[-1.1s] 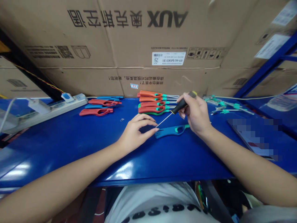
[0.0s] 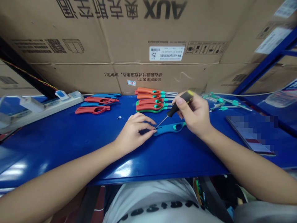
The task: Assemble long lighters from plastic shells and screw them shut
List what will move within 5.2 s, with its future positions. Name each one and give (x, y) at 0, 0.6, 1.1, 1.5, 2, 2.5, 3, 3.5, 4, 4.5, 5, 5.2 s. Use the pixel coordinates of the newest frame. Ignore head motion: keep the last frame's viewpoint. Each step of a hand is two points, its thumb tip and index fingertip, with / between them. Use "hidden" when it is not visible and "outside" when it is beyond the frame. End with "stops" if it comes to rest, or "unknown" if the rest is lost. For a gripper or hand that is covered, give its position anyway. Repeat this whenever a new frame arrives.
black and yellow screwdriver: (174, 110) (171, 119) (168, 113) (168, 109) (168, 110) (165, 112) (163, 111) (170, 114) (164, 112) (169, 114) stops
left hand: (156, 131)/(156, 132) (163, 146)/(164, 147) (160, 138)/(162, 135) (159, 138)/(160, 126) (158, 137)/(159, 128) (158, 139)/(158, 133) (159, 139)/(159, 133) (159, 138)/(161, 133) stops
right hand: (176, 98)/(176, 105) (162, 124)/(166, 97) (161, 124)/(161, 97) (162, 116)/(166, 92) (162, 117)/(165, 94) (161, 122)/(159, 96) (162, 118)/(157, 93) (160, 118)/(159, 99) (170, 106)/(158, 92) (166, 110)/(163, 100) (169, 108)/(158, 95) (163, 114)/(159, 102)

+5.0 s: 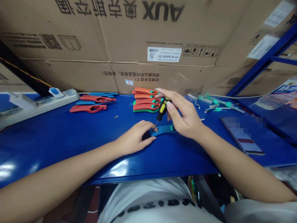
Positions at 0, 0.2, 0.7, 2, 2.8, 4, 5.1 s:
right hand: (166, 107)/(155, 94) (160, 113)/(156, 101) (166, 106)/(159, 93) (159, 110)/(159, 99) (161, 110)/(160, 101) (164, 110)/(153, 97) (168, 107)/(156, 95)

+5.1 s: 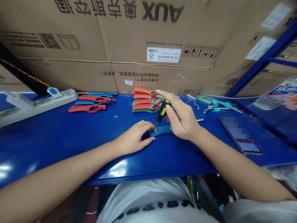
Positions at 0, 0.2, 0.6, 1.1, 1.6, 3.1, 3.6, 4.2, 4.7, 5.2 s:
black and yellow screwdriver: (161, 113) (164, 112) (165, 113) (162, 113) (161, 112) (160, 112) (161, 113) (176, 105) (202, 91) (193, 106)
blue long lighter: (167, 129) (168, 129) (168, 128) (167, 129) (168, 129) (168, 129) (168, 129) (167, 129) (159, 114) (154, 97)
left hand: (155, 138)/(157, 134) (155, 138)/(158, 133) (155, 138)/(158, 133) (155, 138)/(158, 133) (155, 138)/(158, 133) (156, 138)/(157, 135) (156, 138)/(157, 135) (149, 139)/(155, 128) (140, 116)/(143, 112) (139, 99)/(140, 97)
right hand: (167, 108)/(155, 95) (159, 111)/(157, 102) (161, 111)/(159, 104) (162, 109)/(157, 99) (165, 108)/(153, 96) (161, 108)/(153, 97) (157, 111)/(153, 103) (165, 104)/(169, 104) (195, 93)/(194, 93) (197, 117)/(189, 112)

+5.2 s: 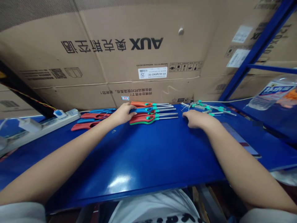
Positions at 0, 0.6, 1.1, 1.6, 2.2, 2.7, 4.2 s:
red lighter shell half: (95, 116) (95, 116) (95, 116) (98, 115) (107, 108) (154, 142) (157, 146)
red lighter shell half: (95, 115) (95, 115) (95, 115) (98, 115) (106, 107) (149, 136) (149, 135)
left hand: (135, 112)/(137, 110) (137, 109)/(137, 106) (130, 107)/(130, 104) (110, 116)/(103, 116) (115, 111)/(110, 113) (160, 150)/(158, 144) (145, 141)/(142, 133)
right hand: (192, 125)/(184, 120) (187, 122)/(182, 120) (180, 116)/(178, 114) (174, 115)/(169, 115) (170, 115)/(164, 114) (163, 137)/(158, 138) (168, 137)/(172, 139)

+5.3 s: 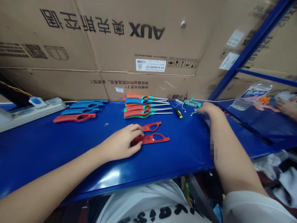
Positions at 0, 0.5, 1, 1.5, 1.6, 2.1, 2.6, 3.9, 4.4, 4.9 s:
red lighter shell half: (150, 139) (150, 140) (150, 139) (147, 140) (146, 140) (138, 138) (138, 139) (141, 138) (140, 138) (139, 139)
metal nozzle tube with wires: hidden hidden hidden hidden (198, 101) (174, 97) (155, 117) (157, 136) (154, 137) (150, 138)
left hand: (141, 142)/(145, 139) (136, 142)/(145, 137) (135, 141)/(144, 137) (141, 144)/(142, 140) (138, 144)/(139, 139) (128, 144)/(131, 139) (138, 129)/(138, 120) (136, 138)/(137, 139) (135, 135)/(136, 138) (135, 137)/(135, 141)

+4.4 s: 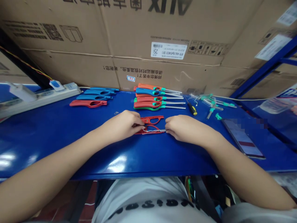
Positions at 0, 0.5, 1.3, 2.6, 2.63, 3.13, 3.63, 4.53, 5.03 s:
metal nozzle tube with wires: (164, 131) (159, 132) (157, 132) (159, 129) stops
left hand: (144, 127)/(144, 130) (144, 128)/(143, 133) (147, 129)/(146, 132) (146, 132)/(149, 125) (146, 132)/(149, 125) (148, 132)/(151, 130) (145, 132)/(150, 131) unknown
right hand: (170, 130)/(172, 135) (158, 136)/(154, 134) (161, 132)/(157, 132) (159, 128)/(158, 130) (159, 128)/(159, 130) (159, 126)/(159, 129) (160, 129)/(160, 130) (165, 130)/(160, 131) (162, 129)/(160, 130)

